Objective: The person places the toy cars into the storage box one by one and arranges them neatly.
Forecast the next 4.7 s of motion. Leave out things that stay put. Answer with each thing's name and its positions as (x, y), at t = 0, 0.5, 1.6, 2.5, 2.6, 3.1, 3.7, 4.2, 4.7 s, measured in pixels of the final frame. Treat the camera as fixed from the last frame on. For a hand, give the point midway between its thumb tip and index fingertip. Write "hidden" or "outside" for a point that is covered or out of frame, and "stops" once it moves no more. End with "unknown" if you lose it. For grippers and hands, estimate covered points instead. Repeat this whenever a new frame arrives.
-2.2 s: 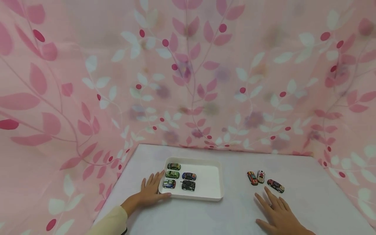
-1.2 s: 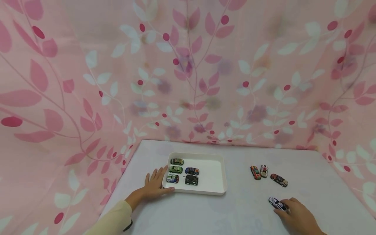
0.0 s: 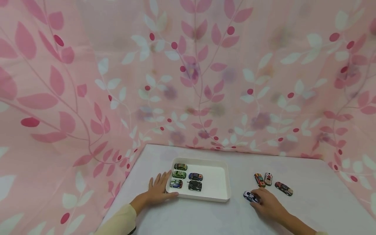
white and blue toy car: (252, 197) (247, 187) (219, 169) (203, 167) (203, 167) (203, 168) (209, 172) (206, 170) (199, 170)
right hand: (250, 200) (246, 190) (216, 170) (201, 169) (200, 169) (200, 170) (209, 175) (205, 172) (201, 171)

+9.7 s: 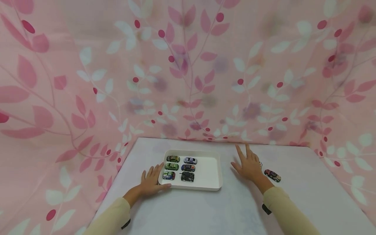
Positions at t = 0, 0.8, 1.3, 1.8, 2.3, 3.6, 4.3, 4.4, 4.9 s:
red and black toy car: (272, 176) (272, 176) (275, 172) (276, 168) (265, 158) (215, 162) (207, 176) stops
right hand: (234, 155) (263, 164) (273, 174) (274, 170) (262, 160) (212, 165) (204, 179) stops

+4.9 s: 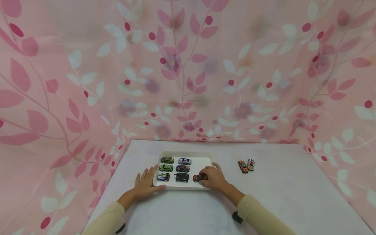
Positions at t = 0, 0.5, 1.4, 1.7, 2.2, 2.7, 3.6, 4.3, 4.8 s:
right hand: (198, 180) (198, 180) (235, 153) (243, 154) (251, 157) (252, 164) (252, 164) (251, 166) (253, 162)

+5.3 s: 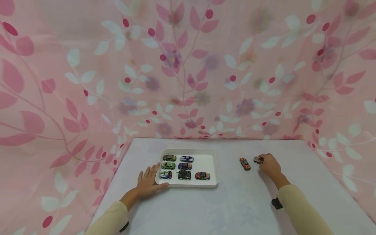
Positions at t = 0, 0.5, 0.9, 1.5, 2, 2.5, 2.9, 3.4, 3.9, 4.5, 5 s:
white and red toy car: (258, 160) (259, 160) (254, 155) (222, 152) (207, 156) (202, 163) (202, 167) stops
right hand: (260, 162) (260, 162) (255, 158) (222, 154) (207, 159) (200, 164) (200, 166) (200, 166) (206, 154) (252, 153) (255, 156)

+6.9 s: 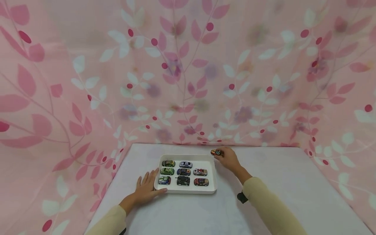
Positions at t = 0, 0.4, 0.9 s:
orange toy car: (217, 153) (201, 162) (201, 163)
right hand: (214, 156) (197, 163) (197, 164)

